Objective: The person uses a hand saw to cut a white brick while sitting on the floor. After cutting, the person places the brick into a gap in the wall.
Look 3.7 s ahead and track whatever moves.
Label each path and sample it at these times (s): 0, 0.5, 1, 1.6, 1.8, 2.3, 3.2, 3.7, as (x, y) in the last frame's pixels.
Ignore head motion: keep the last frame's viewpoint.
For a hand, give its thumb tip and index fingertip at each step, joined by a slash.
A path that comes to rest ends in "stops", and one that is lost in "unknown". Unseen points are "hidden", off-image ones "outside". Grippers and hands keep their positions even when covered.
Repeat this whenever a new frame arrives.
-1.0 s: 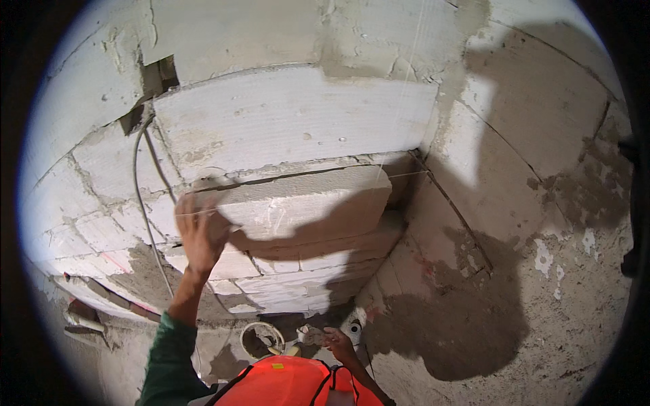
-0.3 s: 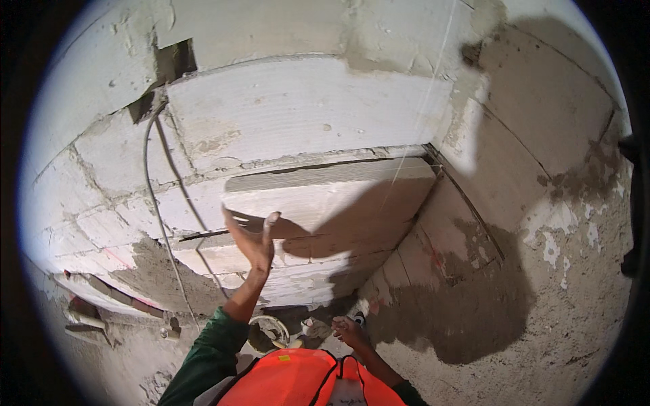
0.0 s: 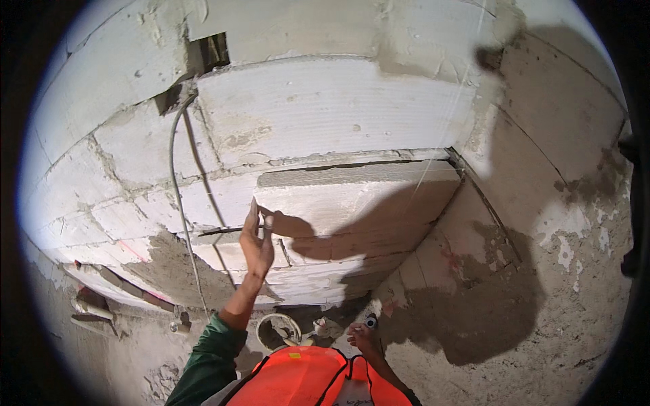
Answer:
left hand: (272, 218)/(253, 201) (264, 219)/(255, 203) (266, 225)/(254, 208) (264, 223)/(254, 203) (266, 219)/(256, 202) (272, 221)/(264, 203) (284, 220)/(270, 204) (281, 224)/(272, 210)
right hand: (350, 328)/(351, 326) (401, 252)/(413, 237) (407, 232)/(418, 219) (441, 234)/(448, 229) (447, 240)/(452, 238) (434, 260)/(450, 261) (333, 227)/(376, 209) (348, 237)/(382, 215)

